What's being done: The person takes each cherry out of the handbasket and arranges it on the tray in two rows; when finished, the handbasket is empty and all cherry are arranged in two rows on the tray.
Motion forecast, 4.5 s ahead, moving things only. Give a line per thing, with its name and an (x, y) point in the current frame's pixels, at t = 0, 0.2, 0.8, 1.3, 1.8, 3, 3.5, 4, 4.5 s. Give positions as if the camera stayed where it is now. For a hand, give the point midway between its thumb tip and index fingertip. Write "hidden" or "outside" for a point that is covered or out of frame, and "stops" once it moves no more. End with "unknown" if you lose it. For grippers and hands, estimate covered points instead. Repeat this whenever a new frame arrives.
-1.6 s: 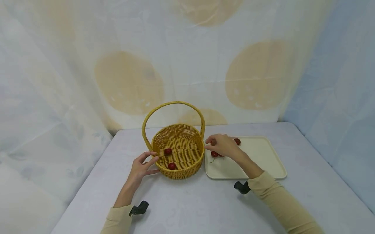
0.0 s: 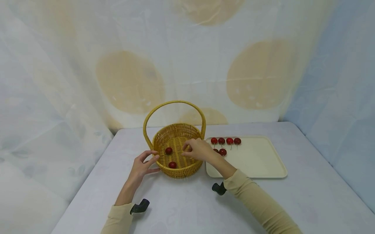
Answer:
dark red cherry: (172, 165) (172, 165) (172, 165) (172, 164) (171, 165) (171, 154) (178, 150) (192, 147) (216, 143)
right hand: (184, 153) (181, 155) (176, 160) (172, 164) (172, 165) (171, 154) (178, 151) (193, 147) (217, 144)

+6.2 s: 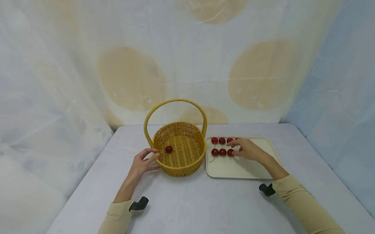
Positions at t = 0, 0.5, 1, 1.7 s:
right hand: (230, 149) (222, 144) (207, 141) (189, 144)

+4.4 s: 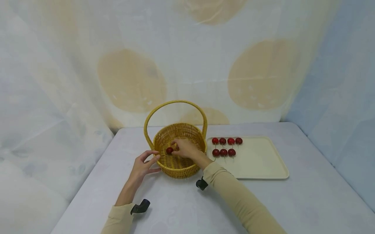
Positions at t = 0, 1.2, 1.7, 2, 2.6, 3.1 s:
dark red cherry: (170, 151) (173, 150) (176, 150) (176, 150) (181, 145) (188, 141)
right hand: (173, 149) (171, 152) (174, 151) (175, 152) (180, 146) (186, 142)

